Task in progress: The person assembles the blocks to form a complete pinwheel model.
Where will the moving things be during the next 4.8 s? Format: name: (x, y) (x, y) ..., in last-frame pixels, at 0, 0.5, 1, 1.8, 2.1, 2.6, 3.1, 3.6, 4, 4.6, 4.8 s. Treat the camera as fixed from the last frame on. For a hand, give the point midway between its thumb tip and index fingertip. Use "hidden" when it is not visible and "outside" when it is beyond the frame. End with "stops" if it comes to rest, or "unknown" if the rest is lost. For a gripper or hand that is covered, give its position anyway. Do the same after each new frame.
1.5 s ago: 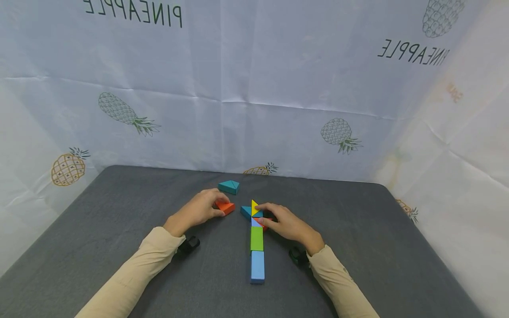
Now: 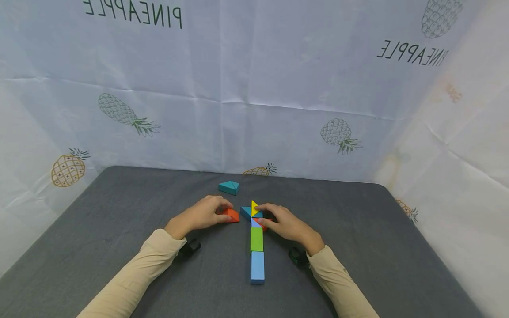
left hand: (231, 216) (230, 213) (234, 214) (240, 213) (241, 213) (241, 214) (241, 213) (238, 206) (237, 199) (236, 190) (237, 189)

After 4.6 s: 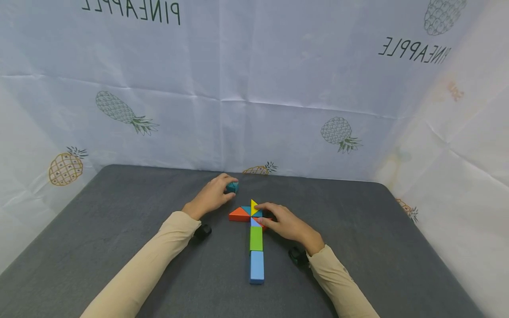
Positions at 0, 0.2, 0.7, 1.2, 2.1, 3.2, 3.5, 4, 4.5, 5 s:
small blue triangular block: (233, 187) (234, 187) (235, 187) (236, 190) (236, 196) (233, 197) (233, 199) (233, 203) (235, 211) (236, 216)
left hand: (235, 189) (236, 188) (238, 188) (239, 193) (239, 199) (235, 198) (235, 202) (236, 206) (237, 214) (238, 221)

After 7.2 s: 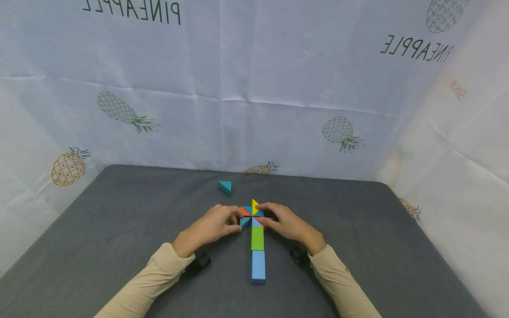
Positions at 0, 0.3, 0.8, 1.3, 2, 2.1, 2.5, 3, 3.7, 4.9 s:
left hand: (240, 227) (241, 227) (242, 226) (243, 225) (240, 218) (240, 217) (235, 210) (230, 202) (227, 192) (229, 190)

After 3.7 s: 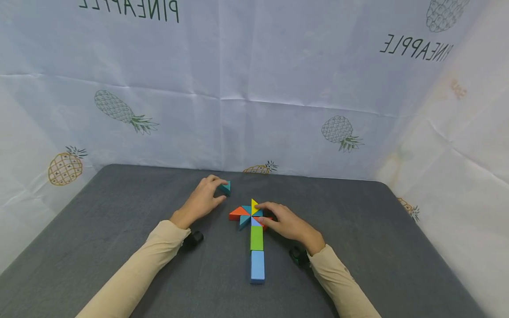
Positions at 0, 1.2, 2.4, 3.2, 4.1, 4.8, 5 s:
teal triangular block: (226, 187) (225, 188) (228, 192) (228, 195) (228, 198) (231, 205) (230, 208)
left hand: (226, 192) (228, 190) (228, 193) (227, 196) (228, 202) (230, 209) (231, 212)

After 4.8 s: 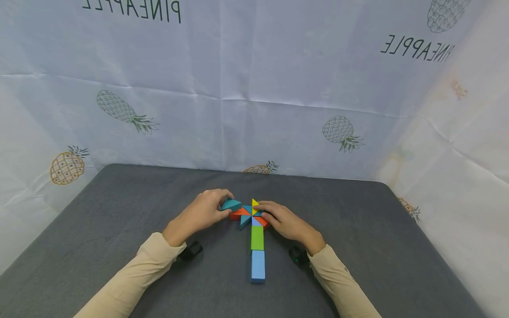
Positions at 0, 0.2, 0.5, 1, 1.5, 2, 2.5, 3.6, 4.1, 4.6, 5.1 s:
teal triangular block: (231, 205) (231, 207) (232, 212) (234, 221) (234, 229) (236, 233) (237, 235) (244, 232) (245, 230) stops
left hand: (231, 208) (232, 211) (232, 216) (233, 226) (234, 235) (234, 239) (234, 243) (244, 238) (247, 234) (247, 231) (246, 229)

